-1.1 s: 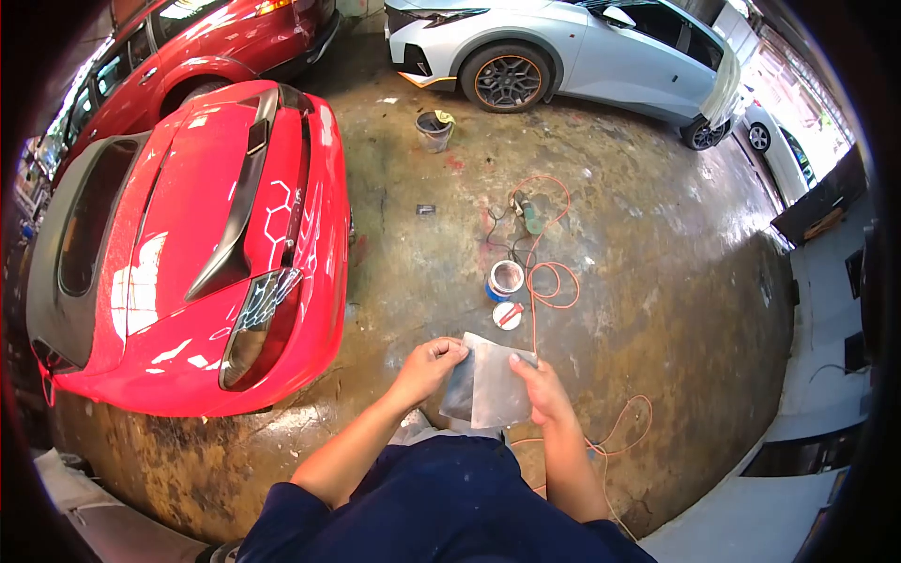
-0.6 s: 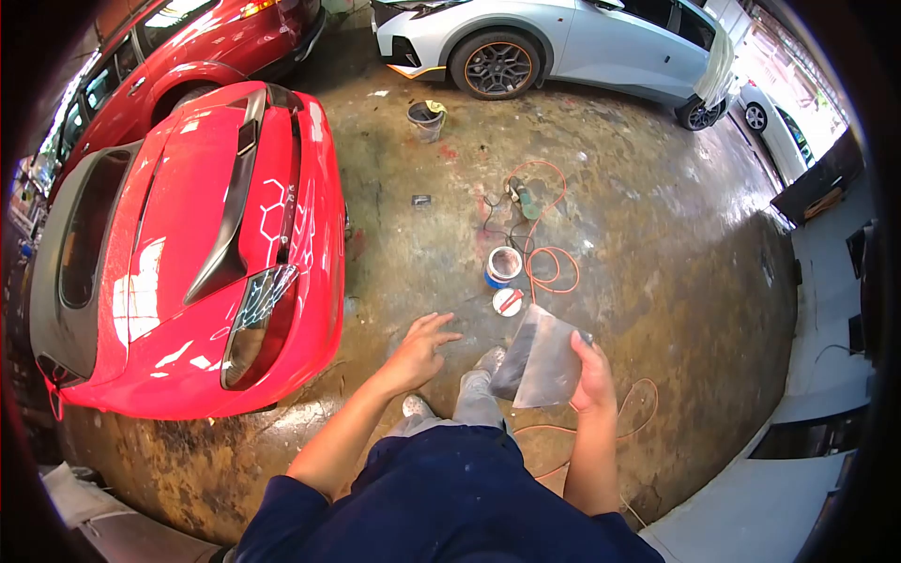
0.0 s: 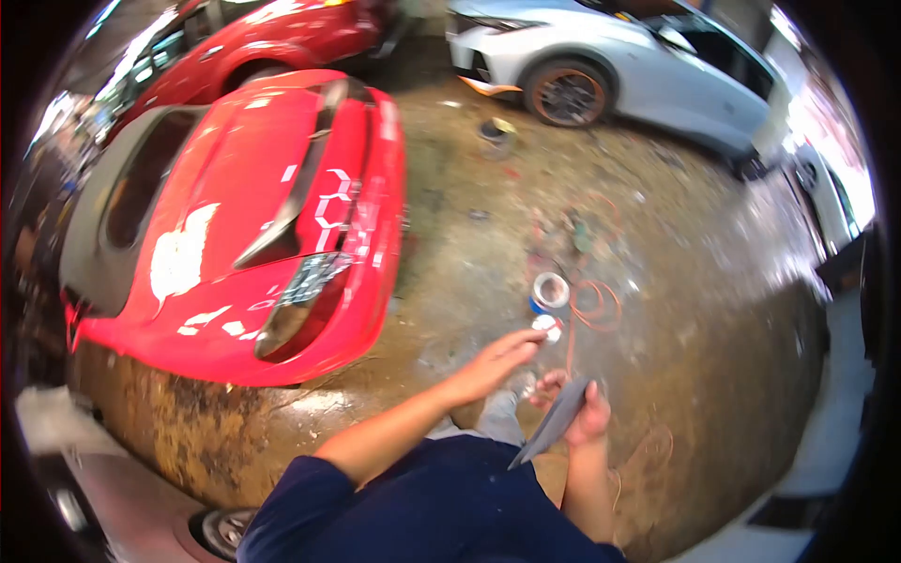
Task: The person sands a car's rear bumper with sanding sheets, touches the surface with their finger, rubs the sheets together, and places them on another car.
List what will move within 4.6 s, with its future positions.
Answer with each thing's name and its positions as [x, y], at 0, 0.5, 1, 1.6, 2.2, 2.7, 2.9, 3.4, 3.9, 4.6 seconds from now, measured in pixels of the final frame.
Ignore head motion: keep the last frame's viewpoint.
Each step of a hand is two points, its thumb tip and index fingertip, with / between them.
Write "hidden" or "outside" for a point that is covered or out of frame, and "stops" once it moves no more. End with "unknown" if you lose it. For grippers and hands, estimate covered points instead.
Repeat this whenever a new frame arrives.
grey sanding sheets: [555, 422] [463, 417] [478, 382] [398, 522] outside hidden hidden hidden hidden hidden
left hand: [530, 349]/[547, 333] [499, 320]/[504, 305] [409, 464]/[423, 462] [414, 522]/[412, 496] outside unknown
right hand: [601, 384]/[553, 375] [503, 390]/[479, 371] [512, 349]/[486, 341] [428, 485]/[402, 476] [370, 511]/[371, 504] [398, 515]/[395, 507] [393, 519]/[389, 512] [398, 521]/[395, 517] [410, 514]/[419, 515] [492, 562]/[488, 560]

